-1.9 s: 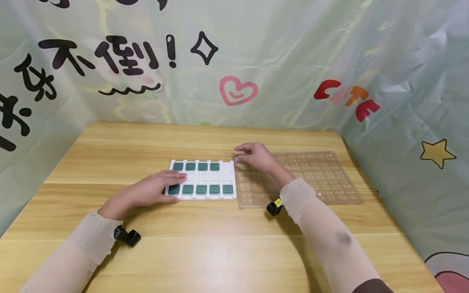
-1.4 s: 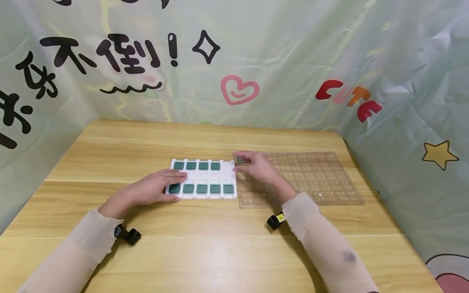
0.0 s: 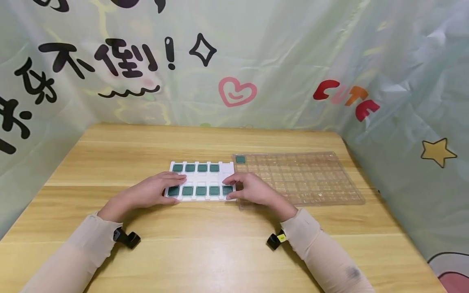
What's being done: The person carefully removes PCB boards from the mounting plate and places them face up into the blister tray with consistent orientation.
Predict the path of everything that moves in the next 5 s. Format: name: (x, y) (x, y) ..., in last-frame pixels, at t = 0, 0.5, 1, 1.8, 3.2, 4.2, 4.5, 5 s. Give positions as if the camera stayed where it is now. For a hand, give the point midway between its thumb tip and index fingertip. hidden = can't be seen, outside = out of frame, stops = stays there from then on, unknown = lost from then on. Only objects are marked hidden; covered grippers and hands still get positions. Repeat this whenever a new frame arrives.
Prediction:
small green square PCB: (228, 190) (228, 190) (228, 190) (227, 190) (232, 181) (241, 166) (244, 162) (249, 157)
right hand: (228, 192) (227, 193) (226, 192) (226, 192) (231, 183) (240, 168) (243, 164) (248, 159)

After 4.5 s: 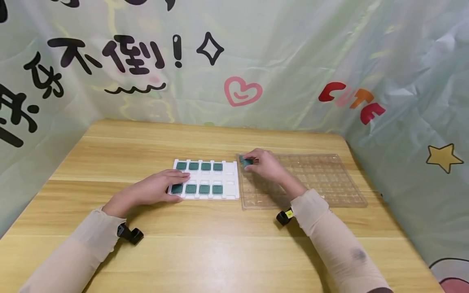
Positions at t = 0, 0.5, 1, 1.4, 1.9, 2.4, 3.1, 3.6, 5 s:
small green square PCB: (248, 162) (253, 157) (256, 155) (256, 156) (256, 156) (257, 155) (256, 157) (256, 157) hidden
right hand: (247, 164) (252, 159) (256, 155) (254, 157) (255, 156) (255, 157) (255, 157) (255, 157) (230, 159)

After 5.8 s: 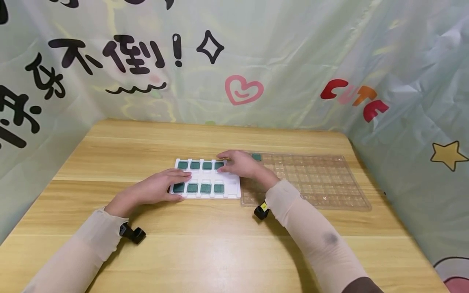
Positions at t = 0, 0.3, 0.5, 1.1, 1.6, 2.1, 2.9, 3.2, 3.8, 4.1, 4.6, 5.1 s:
small green square PCB: (219, 165) (219, 165) (219, 166) (219, 165) (219, 164) (220, 164) (220, 164) (221, 162) (223, 159) (227, 157) (232, 156) (237, 157)
right hand: (220, 164) (218, 165) (218, 166) (217, 166) (218, 166) (219, 165) (219, 165) (219, 164) (224, 160) (227, 158) (232, 157) (237, 159)

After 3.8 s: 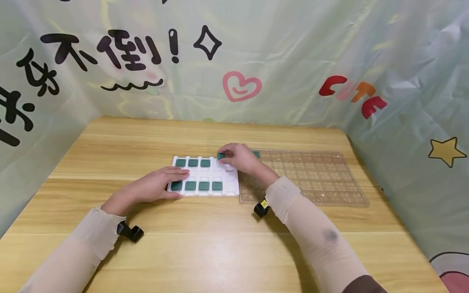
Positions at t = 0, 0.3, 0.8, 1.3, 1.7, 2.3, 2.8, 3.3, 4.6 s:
small green square PCB: (221, 156) (225, 155) (230, 153) (235, 155) (240, 157) (245, 159) stops
right hand: (222, 158) (225, 156) (230, 155) (235, 157) (239, 158) (244, 161) stops

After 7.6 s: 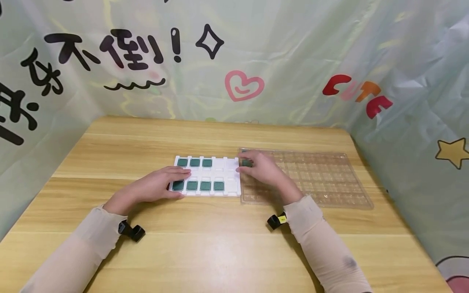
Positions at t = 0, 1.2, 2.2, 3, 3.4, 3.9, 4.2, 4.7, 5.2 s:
small green square PCB: (219, 186) (219, 186) (219, 186) (219, 186) (219, 185) (220, 185) (220, 184) (220, 182) (226, 175)
right hand: (240, 163) (220, 184) (217, 190) (217, 188) (218, 188) (218, 187) (217, 187) (219, 184) (225, 177)

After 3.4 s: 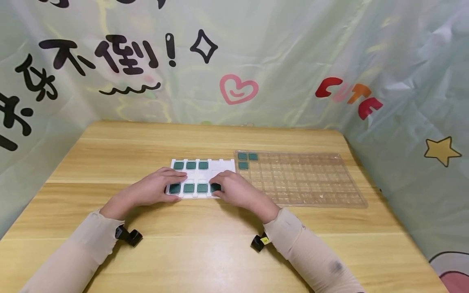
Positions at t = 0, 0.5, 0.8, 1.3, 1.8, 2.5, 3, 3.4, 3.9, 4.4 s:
small green square PCB: (215, 187) (216, 187) (216, 187) (217, 184) (222, 177) (232, 168) (241, 162) (247, 161) (253, 161) (254, 163)
right hand: (214, 190) (214, 190) (214, 189) (215, 186) (221, 179) (231, 170) (240, 164) (247, 161) (252, 162) (253, 163)

